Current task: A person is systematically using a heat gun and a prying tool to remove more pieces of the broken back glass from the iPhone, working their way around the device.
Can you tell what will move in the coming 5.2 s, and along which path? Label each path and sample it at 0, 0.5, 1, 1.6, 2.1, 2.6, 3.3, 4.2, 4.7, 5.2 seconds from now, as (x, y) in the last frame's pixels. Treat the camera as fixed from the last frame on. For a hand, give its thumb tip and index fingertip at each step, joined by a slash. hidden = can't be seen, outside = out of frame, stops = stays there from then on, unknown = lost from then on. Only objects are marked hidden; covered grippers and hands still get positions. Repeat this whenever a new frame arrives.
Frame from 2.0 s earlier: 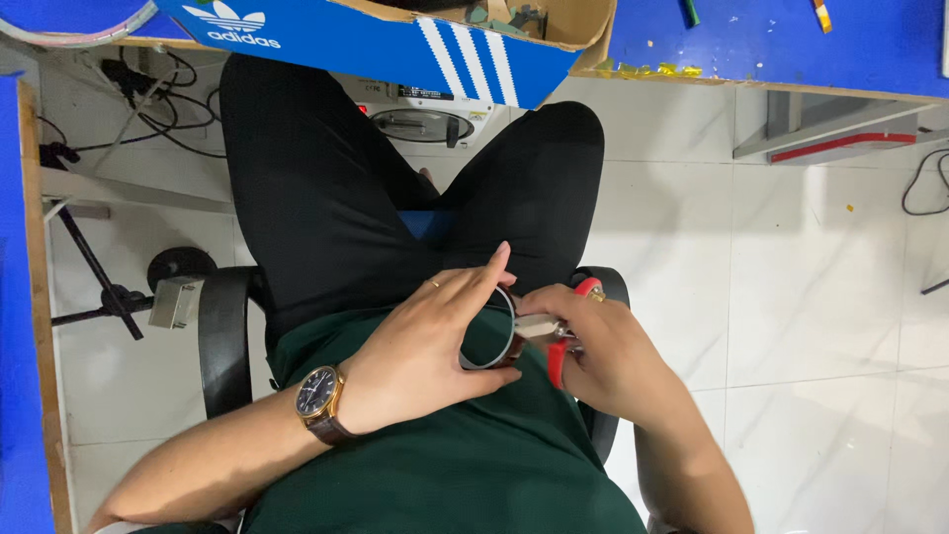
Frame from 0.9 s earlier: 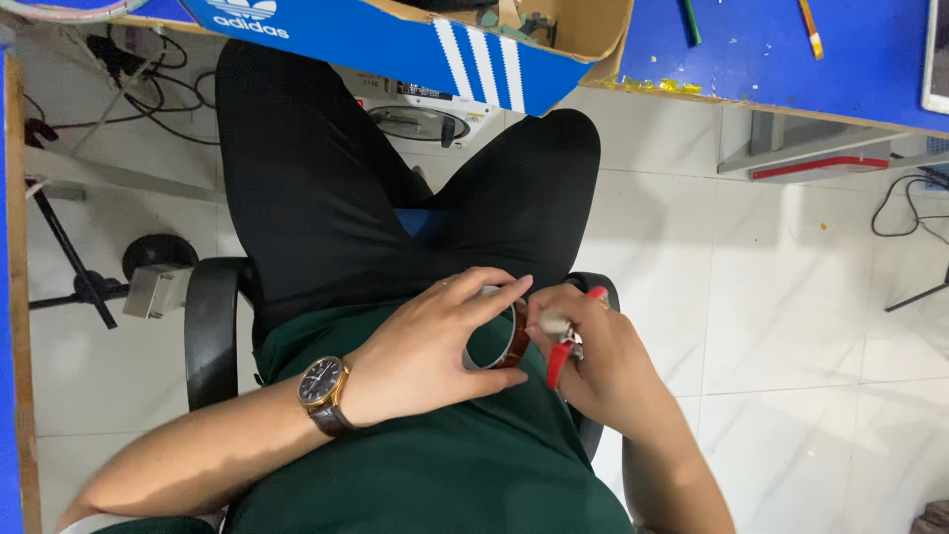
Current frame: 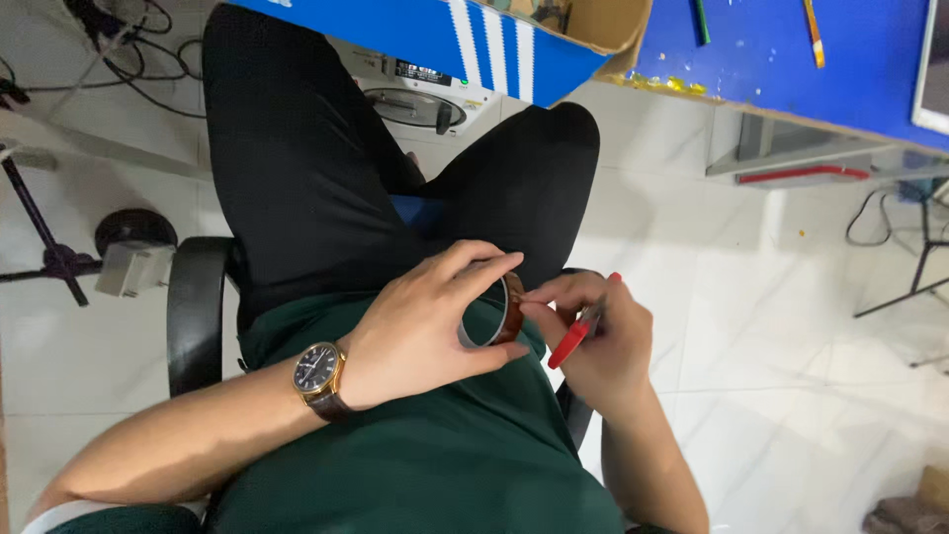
roll of amber tape: (494, 310) (487, 322) (494, 335) (477, 359) (454, 371) (459, 400) (478, 386) (496, 401) (519, 390) (524, 407)
red-handled scissors: (587, 322) (599, 325) (593, 330) (602, 322) (623, 342) (624, 403) (618, 355) (545, 353) (557, 337) (556, 346)
left hand: (522, 359)/(518, 262) (513, 362)/(513, 297) (520, 354)/(528, 338) (518, 334)/(524, 348) (499, 348)/(505, 355) (488, 391)/(498, 380) (484, 344)/(483, 343) (467, 383)/(451, 389) (499, 396)/(533, 336) (506, 374)/(534, 362)
right hand: (531, 314)/(567, 315) (536, 321)/(573, 322) (533, 324)/(564, 317) (536, 322)/(564, 315) (560, 371)/(572, 315) (593, 462)/(581, 363) (544, 402)/(575, 351) (501, 356)/(509, 341) (499, 352)/(530, 330) (501, 360)/(521, 346)

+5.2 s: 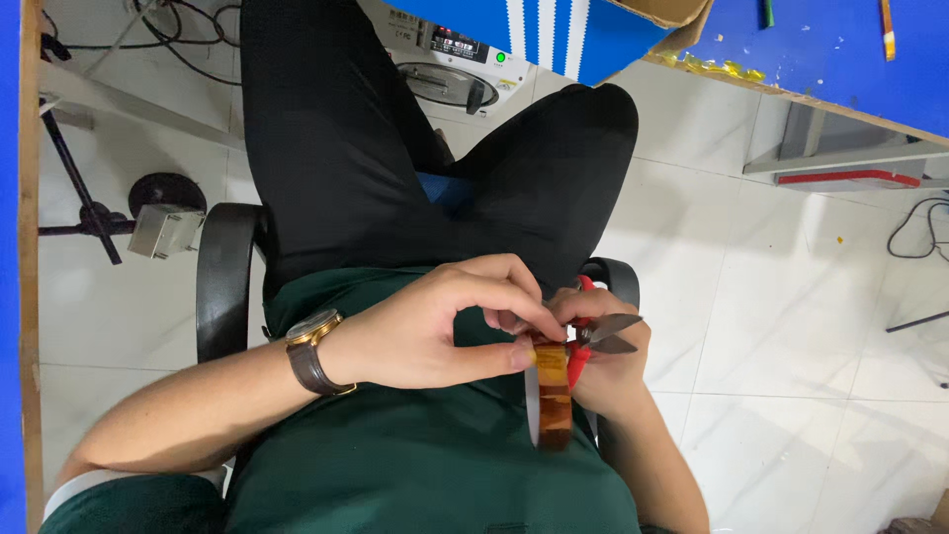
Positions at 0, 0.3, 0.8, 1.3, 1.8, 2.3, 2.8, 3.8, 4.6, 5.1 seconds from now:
roll of amber tape: (549, 395) (530, 385) (488, 433) (500, 463) (492, 459) (487, 452) (496, 431) (476, 402) (512, 418) (516, 390)
red-handled scissors: (584, 335) (570, 335) (607, 379) (643, 444) (630, 439) (698, 409) (676, 336) (663, 96) (637, 393) (632, 373)
left hand: (533, 359)/(564, 349) (537, 341)/(555, 335) (538, 383)/(546, 391) (547, 406)/(549, 425) (543, 406)/(538, 427) (545, 394)/(558, 404) (557, 369)/(582, 350) (512, 351)/(530, 325) (511, 513)/(554, 294) (535, 473)/(574, 312)
right hand: (526, 345)/(548, 332) (519, 338)/(546, 323) (581, 427)/(573, 367) (624, 502)/(621, 443) (620, 495)/(622, 445) (659, 463)/(681, 412) (573, 357)/(628, 345) (624, 64)/(652, 98) (555, 441)/(603, 405) (552, 372)/(573, 361)

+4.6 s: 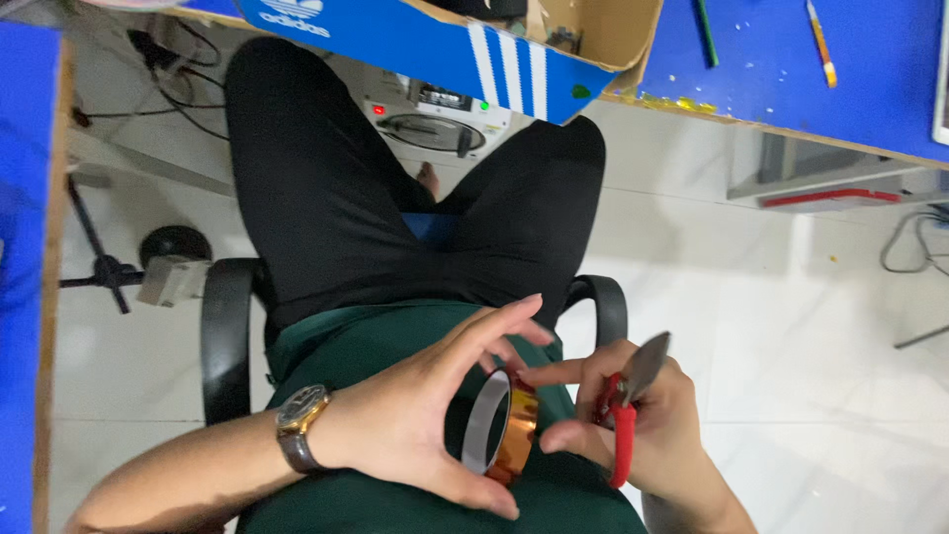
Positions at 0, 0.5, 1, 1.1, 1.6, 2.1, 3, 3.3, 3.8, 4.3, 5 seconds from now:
roll of amber tape: (501, 426) (506, 402) (496, 392) (498, 399) (510, 425) (483, 458) (482, 480) (474, 479) (481, 458) (488, 450) (497, 374)
red-handled scissors: (621, 400) (616, 383) (657, 357) (668, 357) (664, 393) (716, 438) (615, 476) (610, 467) (708, 452) (594, 377) (730, 240)
small piece of amber tape: hidden hidden hidden hidden hidden hidden hidden (503, 444) (525, 412) (541, 387) (673, 218)
left hand: (504, 520)/(534, 308) (527, 482)/(555, 326) (528, 447)/(533, 361) (526, 449)/(531, 376) (547, 426)/(544, 403) (532, 415)/(534, 418) (524, 433)/(520, 435) (514, 428)/(515, 429) (522, 401)/(510, 396) (516, 398)/(510, 396) (514, 344)/(510, 343)
right hand: (546, 451)/(591, 415) (542, 387)/(560, 375) (555, 399)/(614, 375) (559, 389)/(618, 368) (562, 396)/(614, 383) (683, 500)/(647, 374) outside/(589, 472) outside/(587, 467) (642, 492)/(640, 442) (527, 418)/(541, 383) (660, 234)/(688, 236)

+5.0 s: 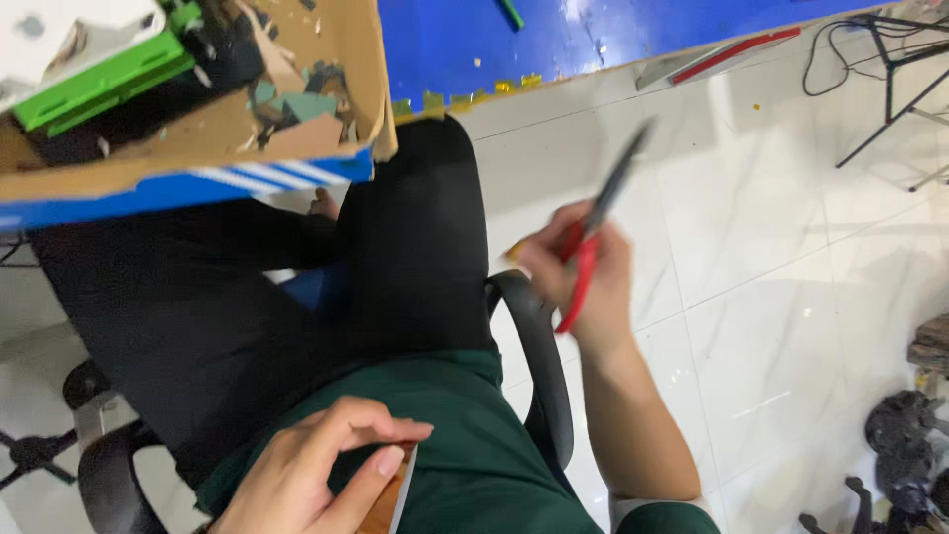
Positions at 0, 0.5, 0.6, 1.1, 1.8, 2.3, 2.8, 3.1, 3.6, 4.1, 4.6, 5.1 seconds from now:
roll of amber tape: (389, 497) (394, 418) (402, 404) (409, 393) (399, 417) (388, 501) outside outside (366, 323) outside outside outside
red-handled scissors: (593, 230) (657, 99) (657, 86) (643, 69) (699, 89) outside outside stops
thin green pry tool: (510, 12) (510, 12) (510, 12) (510, 12) (510, 12) (510, 12) (510, 12) (510, 12) (510, 12) (510, 12) outside hidden
small piece of amber tape: (513, 252) (582, 88) (580, 77) (576, 78) (579, 66) stops
left hand: (397, 456)/(399, 445) (395, 395)/(410, 398) (402, 386)/(421, 387) (410, 368)/(431, 376) (407, 386)/(426, 393) outside/(456, 462) outside/(391, 522) outside/(448, 508) (397, 372)/(369, 267) (352, 325)/(346, 266) (343, 390)/(371, 319) unknown
right hand: (517, 255)/(548, 245) (596, 92)/(627, 108) (594, 82)/(626, 97) (581, 73)/(613, 91) (690, 156)/(693, 95) outside (556, 185)/(566, 159) (567, 180)/(559, 164) (390, 350)/(337, 242) outside outside outside/(603, 9)

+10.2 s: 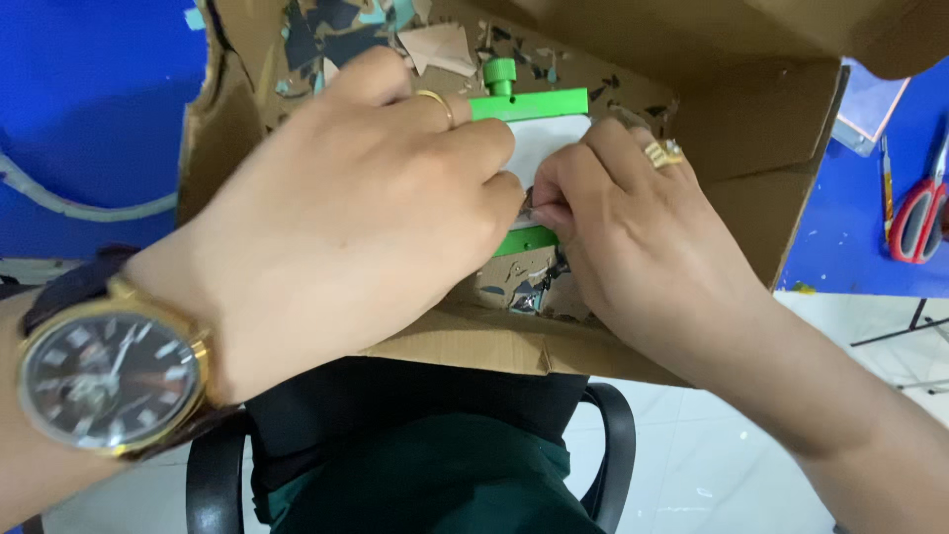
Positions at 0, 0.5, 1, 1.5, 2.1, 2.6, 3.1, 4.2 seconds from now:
left hand: (445, 188)/(450, 224) (519, 206)/(503, 225) (525, 208)/(512, 222) (525, 193)/(500, 220) (538, 192)/(506, 222) (518, 188)/(509, 224) (515, 193)/(489, 224) (497, 422)/(458, 435)
right hand: (561, 199)/(567, 210) (565, 203)/(571, 205) (596, 191)/(575, 194) (620, 220)/(605, 222) (573, 281)/(565, 219) (552, 317)/(524, 248) (553, 317)/(515, 273) (590, 519)/(568, 502)

